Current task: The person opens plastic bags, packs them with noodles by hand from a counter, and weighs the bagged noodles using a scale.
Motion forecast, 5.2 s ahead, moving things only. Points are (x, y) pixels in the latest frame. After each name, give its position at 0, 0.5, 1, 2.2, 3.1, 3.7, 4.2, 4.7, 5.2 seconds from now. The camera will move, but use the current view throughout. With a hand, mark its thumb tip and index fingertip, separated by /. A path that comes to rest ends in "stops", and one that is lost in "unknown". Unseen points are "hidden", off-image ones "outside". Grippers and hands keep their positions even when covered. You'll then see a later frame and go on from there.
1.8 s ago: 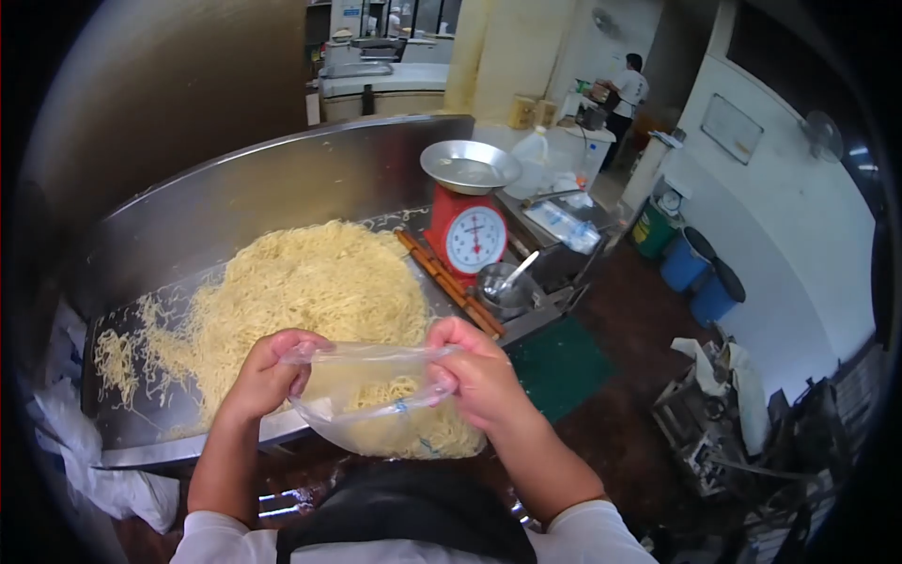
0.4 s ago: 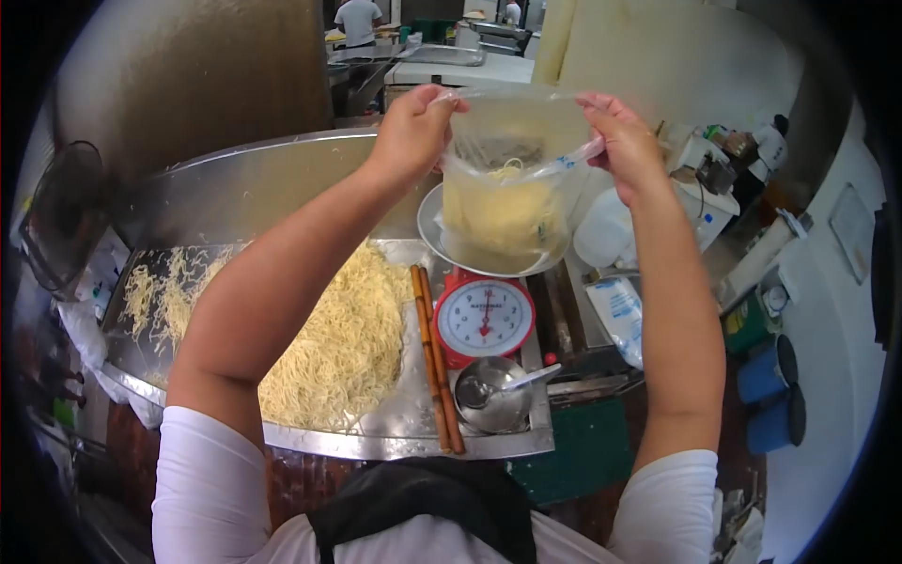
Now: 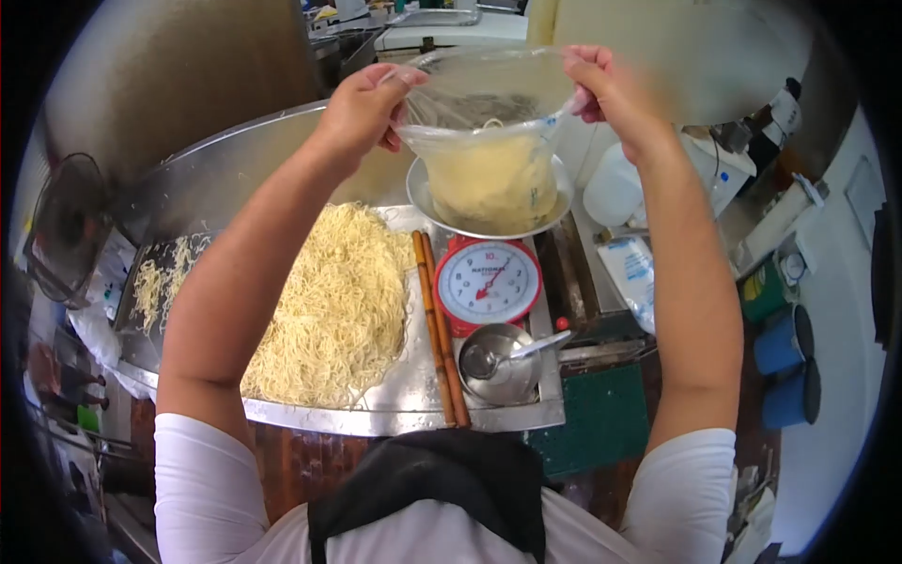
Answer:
clear plastic bag of noodles: (490, 158) (489, 159) (486, 156) (486, 175) (486, 175) (486, 175) (494, 172) (485, 168) (361, 224)
left hand: (412, 78)/(424, 83) (422, 96)/(413, 100) (389, 91)/(400, 82) (513, 63)/(520, 75) outside (190, 222)/(186, 212) (464, 114)/(434, 121) (396, 105)/(394, 104) (166, 120)/(181, 115)
right hand: (571, 63)/(561, 59) (560, 73)/(578, 63) (552, 70)/(568, 65) (512, 35)/(508, 24) outside/(441, 8) (494, 63)/(501, 42) (550, 92)/(580, 48) (552, 112)/(543, 111) (415, 32)/(405, 33)

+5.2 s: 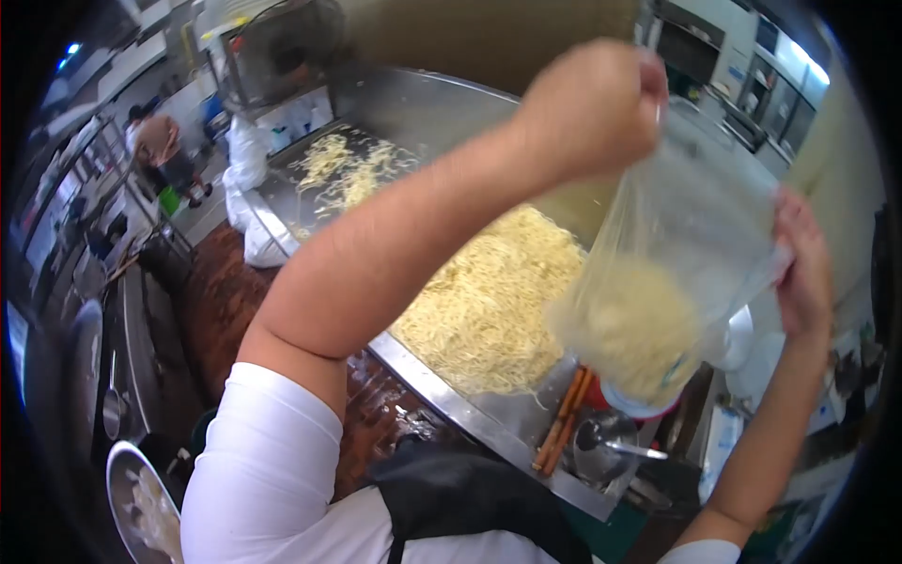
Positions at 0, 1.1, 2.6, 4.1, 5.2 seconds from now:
clear plastic bag of noodles: (655, 289) (498, 387) (486, 393) (502, 392) (508, 392)
left hand: (646, 104)/(649, 110) (489, 375)/(489, 363) (492, 370)/(492, 347) (494, 388)/(512, 365) (498, 393)/(494, 381)
right hand: (784, 211)/(771, 196) (503, 359)/(503, 352) (509, 349)/(502, 350) (504, 362)/(506, 350) (506, 381)/(507, 386)

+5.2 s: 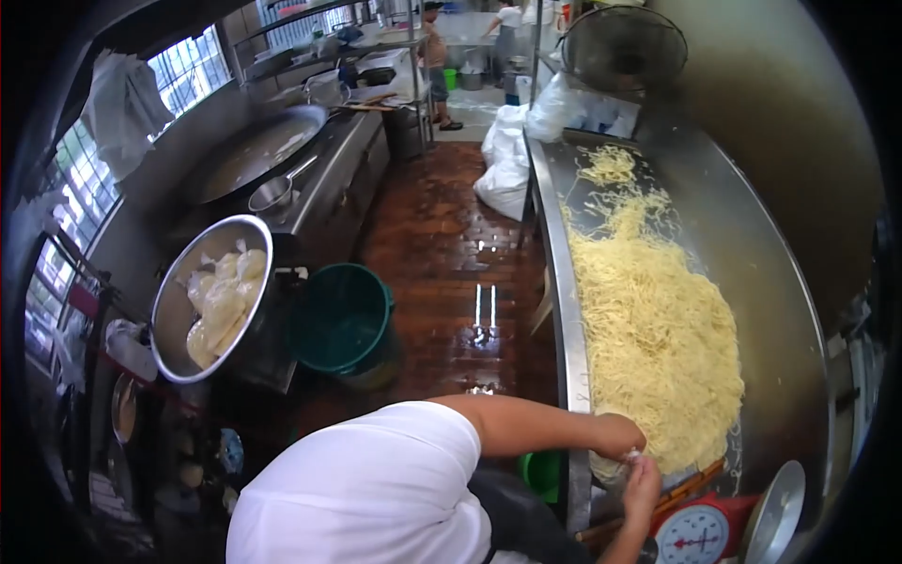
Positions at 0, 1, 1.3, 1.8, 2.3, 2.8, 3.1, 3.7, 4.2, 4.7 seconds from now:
clear plastic bag of noodles: (613, 467) (209, 232) (221, 286) (221, 286) hidden hidden hidden hidden hidden hidden
clear plastic bag: hidden hidden hidden hidden hidden hidden (552, 59) (595, 152) (595, 181) (573, 170)
left hand: (626, 462)/(630, 451) (252, 211)/(256, 204) (357, 261)/(372, 256) (488, 227)/(495, 218) (573, 118)/(580, 103) (576, 81)/(575, 81) (549, 42)/(553, 43) (558, 151)/(589, 142) (591, 170)/(599, 168) (569, 158)/(582, 155)
right hand: (639, 458)/(633, 462) (428, 335)/(433, 334) (421, 319)/(429, 319) (503, 309)/(508, 313) (558, 242)/(561, 248) (564, 213)/(568, 221) (582, 163)/(593, 166) (598, 160)/(604, 161) (592, 192)/(602, 201) (651, 271)/(668, 265)

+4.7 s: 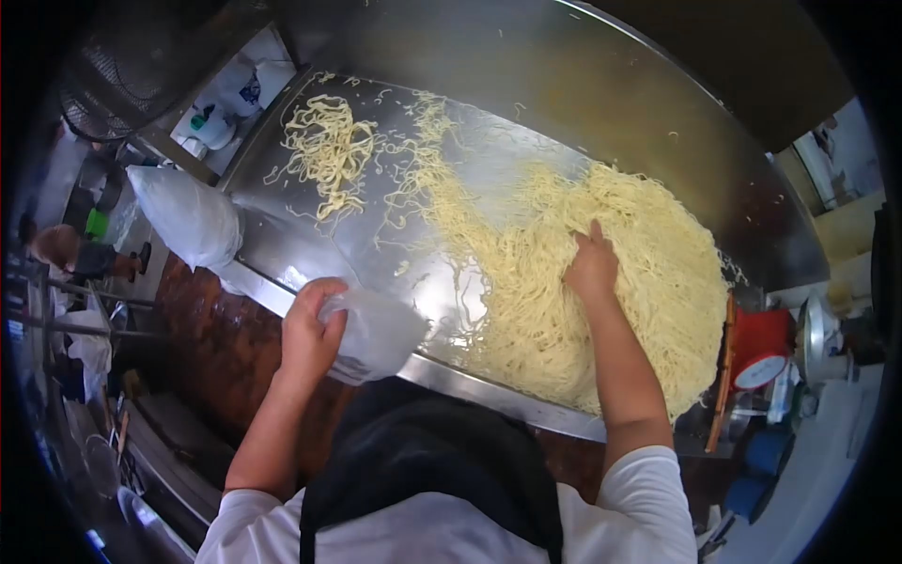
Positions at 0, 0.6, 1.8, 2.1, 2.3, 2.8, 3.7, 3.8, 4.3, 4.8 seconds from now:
clear plastic bag: (374, 334) (356, 363) (350, 240) (452, 139) (468, 68) (621, 124) (448, 304) (436, 316) (413, 339) (489, 352)
handful of yellow noodles: (589, 247) (750, 76) (628, 254) (821, 170) (823, 158) (552, 259) (475, 277) (463, 305) (475, 291) (536, 296)
left hand: (332, 314)/(340, 285) (339, 310)/(338, 276) (303, 179)/(305, 167) (375, 59)/(382, 43) (418, 2)/outside (580, 184)/(557, 147) (448, 212)/(461, 212) (431, 219)/(445, 221) (418, 288)/(422, 245) (534, 308)/(544, 279)

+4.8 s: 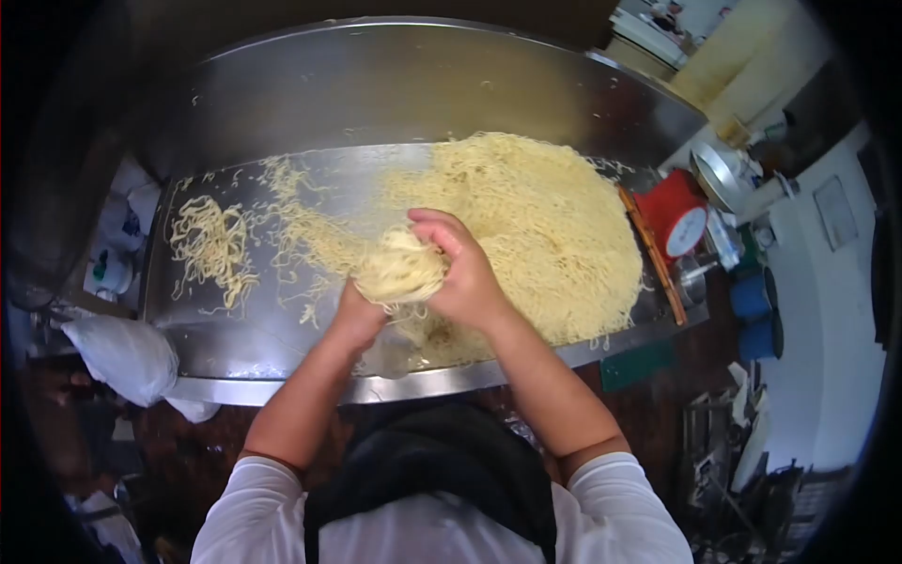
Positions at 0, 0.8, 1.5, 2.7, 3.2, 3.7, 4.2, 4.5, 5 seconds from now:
clear plastic bag: (392, 336) (505, 280) (518, 282) (503, 300) (514, 297) (500, 301) (532, 294) (541, 295) (528, 293)
handful of yellow noodles: (399, 269) (521, 227) (540, 234) (520, 239) (529, 239) (516, 241) (545, 238) (552, 235) (540, 236)
left hand: (406, 281)/(405, 255) (525, 224)/(511, 215) (546, 239)/(532, 235) (527, 263)/(514, 249) (535, 260)/(524, 247) (522, 259)/(510, 249) (552, 250)/(540, 243) (561, 244)/(547, 241) (547, 251)/(536, 240)
right hand: (404, 281)/(409, 233) (673, 307)/(666, 297) (697, 284)/(686, 276) (709, 289)/(700, 282) (704, 287)/(694, 281) stops

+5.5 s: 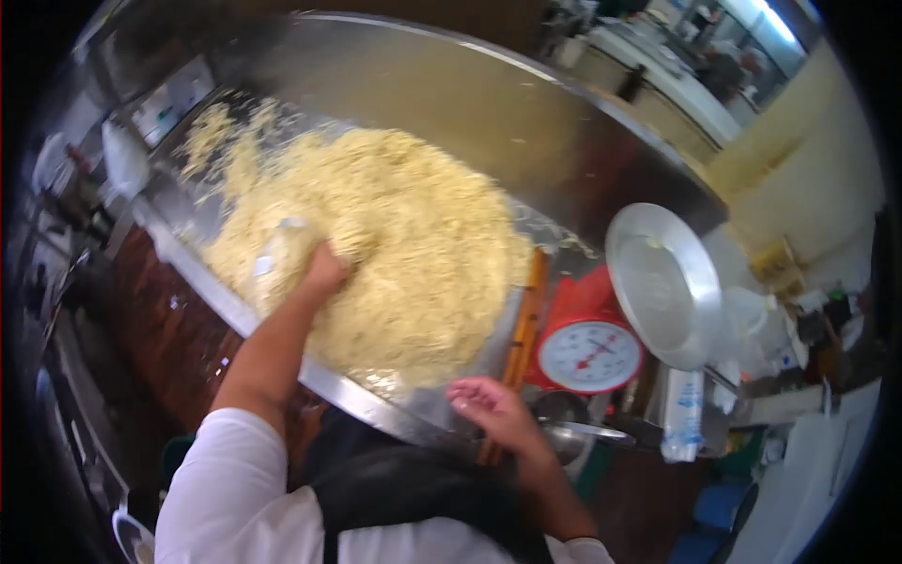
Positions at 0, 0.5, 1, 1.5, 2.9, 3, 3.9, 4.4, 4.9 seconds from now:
clear plastic bag: (283, 262) (224, 254) (148, 204) (162, 200) (158, 212) (169, 220) (180, 227) (164, 219) (155, 203)
handful of yellow noodles: (352, 237) (259, 164) (189, 120) (169, 126) (182, 192) (181, 186) (213, 198) (175, 199) (156, 205)
left hand: (348, 258)/(348, 243) (255, 167)/(272, 165) (151, 124)/(171, 111) (145, 132)/(162, 117) (166, 194)/(178, 168) (176, 211)/(194, 187) (184, 205)/(189, 199) (162, 200)/(175, 188) (160, 157)/(168, 149)
right hand: (457, 405)/(454, 386) (331, 287)/(347, 261) (212, 196)/(224, 150) (196, 133)/(199, 118) (190, 200)/(193, 191) (177, 190)/(179, 177) (279, 215)/(281, 203) (214, 187)/(221, 177) (181, 196)/(192, 189)

